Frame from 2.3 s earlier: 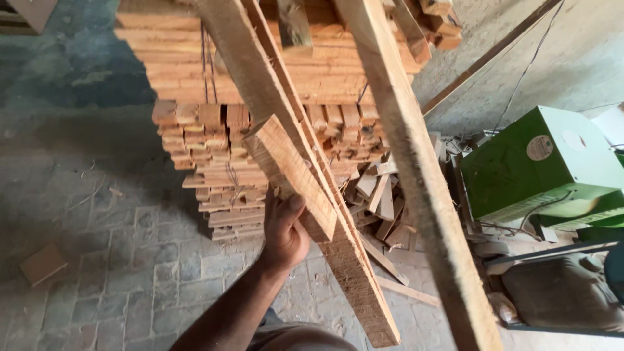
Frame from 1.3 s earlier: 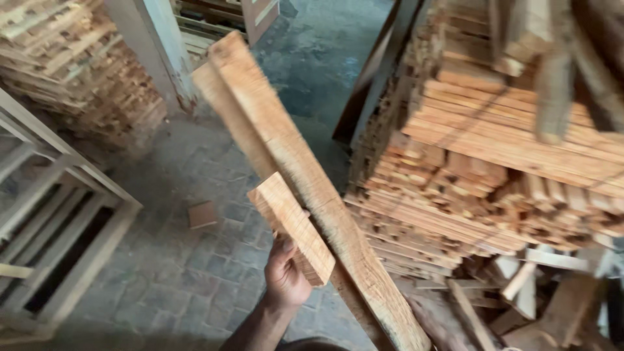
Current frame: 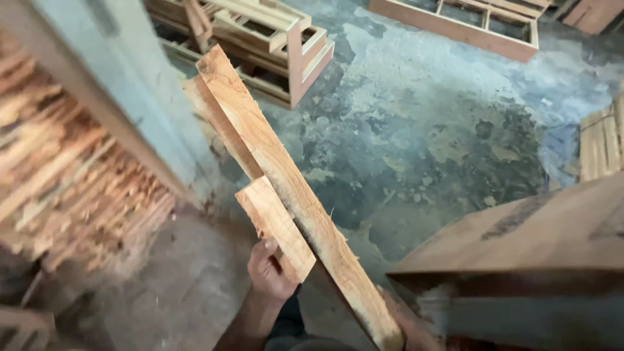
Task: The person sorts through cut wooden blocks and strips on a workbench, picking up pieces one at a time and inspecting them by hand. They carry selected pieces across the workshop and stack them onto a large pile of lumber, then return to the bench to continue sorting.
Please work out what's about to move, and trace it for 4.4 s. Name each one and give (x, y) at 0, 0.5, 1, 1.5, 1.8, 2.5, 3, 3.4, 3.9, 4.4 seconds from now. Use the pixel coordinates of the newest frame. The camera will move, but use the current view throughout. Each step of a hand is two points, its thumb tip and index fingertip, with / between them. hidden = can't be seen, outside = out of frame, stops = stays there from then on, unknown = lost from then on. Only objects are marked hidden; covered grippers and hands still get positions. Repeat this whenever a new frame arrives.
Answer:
short wooden block: (276, 229) (299, 34) outside outside outside outside outside outside outside outside
bundle of long wooden strips: (293, 200) (315, 12) outside outside outside outside outside outside outside outside
left hand: (267, 240)/(286, 213) (293, 36)/(303, 31) outside outside outside outside outside outside outside outside
right hand: (381, 329)/(377, 275) (380, 114)/(377, 76) (405, 2)/outside outside/(416, 2) outside outside outside outside outside outside

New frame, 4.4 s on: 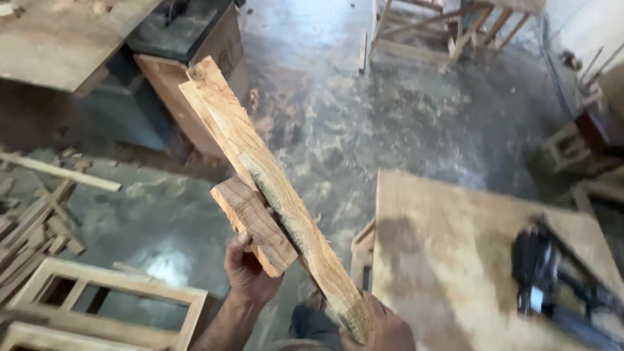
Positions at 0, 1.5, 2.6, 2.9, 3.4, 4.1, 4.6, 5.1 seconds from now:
short wooden block: (253, 226) outside outside outside outside outside outside outside
bundle of long wooden strips: (275, 195) outside outside outside outside outside outside outside
left hand: (241, 235)/(265, 204) outside outside outside outside outside outside outside
right hand: (345, 330)/(361, 285) outside outside outside outside outside outside outside

